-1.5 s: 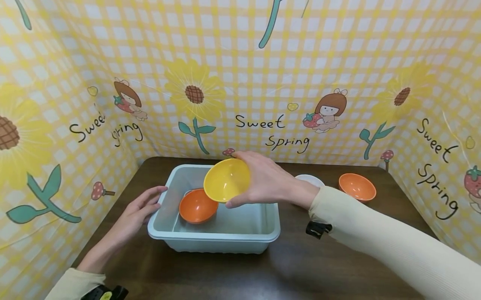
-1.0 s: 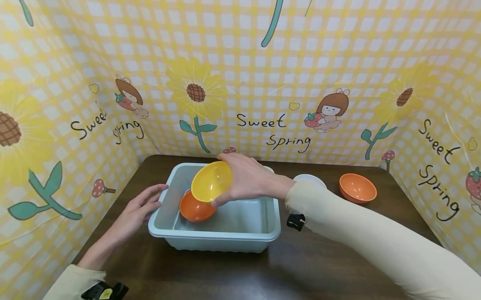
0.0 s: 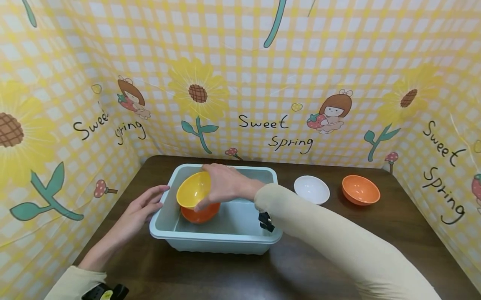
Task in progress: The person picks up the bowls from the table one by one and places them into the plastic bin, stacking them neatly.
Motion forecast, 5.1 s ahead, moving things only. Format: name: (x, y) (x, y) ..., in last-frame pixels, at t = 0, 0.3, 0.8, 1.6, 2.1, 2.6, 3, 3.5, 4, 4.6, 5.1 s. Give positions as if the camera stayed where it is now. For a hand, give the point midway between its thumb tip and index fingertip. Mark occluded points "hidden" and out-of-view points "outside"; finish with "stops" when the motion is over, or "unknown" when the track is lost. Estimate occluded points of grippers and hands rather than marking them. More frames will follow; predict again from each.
yellow plastic bowl: (195, 190) (196, 193) (196, 198) (197, 203) (198, 204) stops
right hand: (191, 186) (192, 191) (193, 194) (194, 203) (196, 204) (197, 204) (197, 202) (198, 190) (202, 184) (217, 185) (230, 191)

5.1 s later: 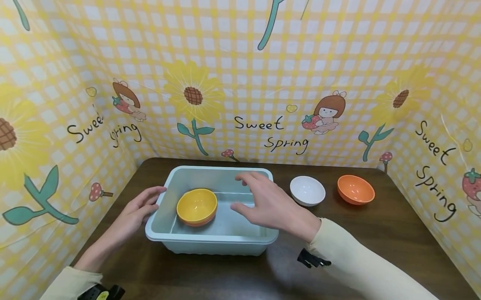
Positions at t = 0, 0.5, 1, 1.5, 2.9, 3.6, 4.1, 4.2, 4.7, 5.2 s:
right hand: (226, 192) (239, 196) (250, 198) (263, 200) (300, 198) (304, 195) (302, 191) (302, 191) (298, 190) (297, 189)

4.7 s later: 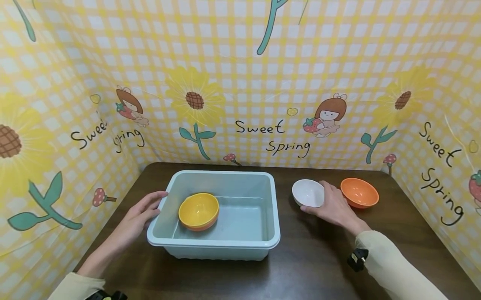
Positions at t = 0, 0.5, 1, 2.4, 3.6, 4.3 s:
white plastic bowl: (309, 194) (308, 193) (308, 193) (312, 195) (313, 201) (315, 204)
right hand: (300, 193) (300, 192) (299, 191) (303, 193) (305, 199) (306, 201)

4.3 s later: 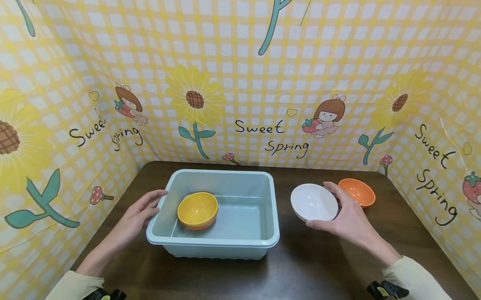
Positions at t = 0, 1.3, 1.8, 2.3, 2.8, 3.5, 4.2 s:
white plastic bowl: (314, 203) (303, 199) (292, 195) (277, 192) (261, 191) (242, 185) (216, 181)
right hand: (305, 201) (295, 196) (284, 192) (269, 190) (254, 188) (235, 183) (209, 179)

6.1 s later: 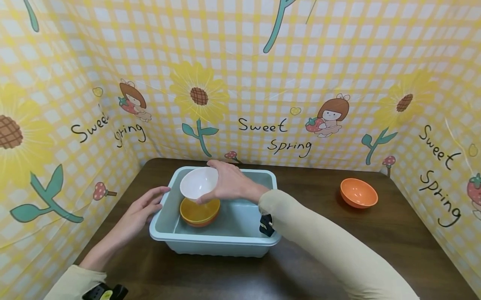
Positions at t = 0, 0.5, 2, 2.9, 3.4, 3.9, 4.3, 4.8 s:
white plastic bowl: (199, 183) (198, 190) (196, 201) (196, 203) stops
right hand: (195, 180) (194, 188) (193, 201) (192, 202) (193, 200) (194, 192) (200, 192) (220, 187)

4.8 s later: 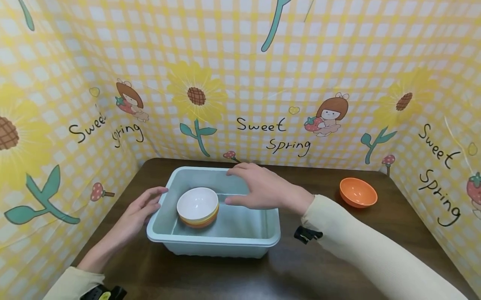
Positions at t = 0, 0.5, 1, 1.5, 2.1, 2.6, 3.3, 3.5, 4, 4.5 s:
right hand: (218, 187) (238, 192) (258, 194) (277, 200) (292, 204) (306, 203) (330, 195) (337, 193) (348, 191) (350, 188)

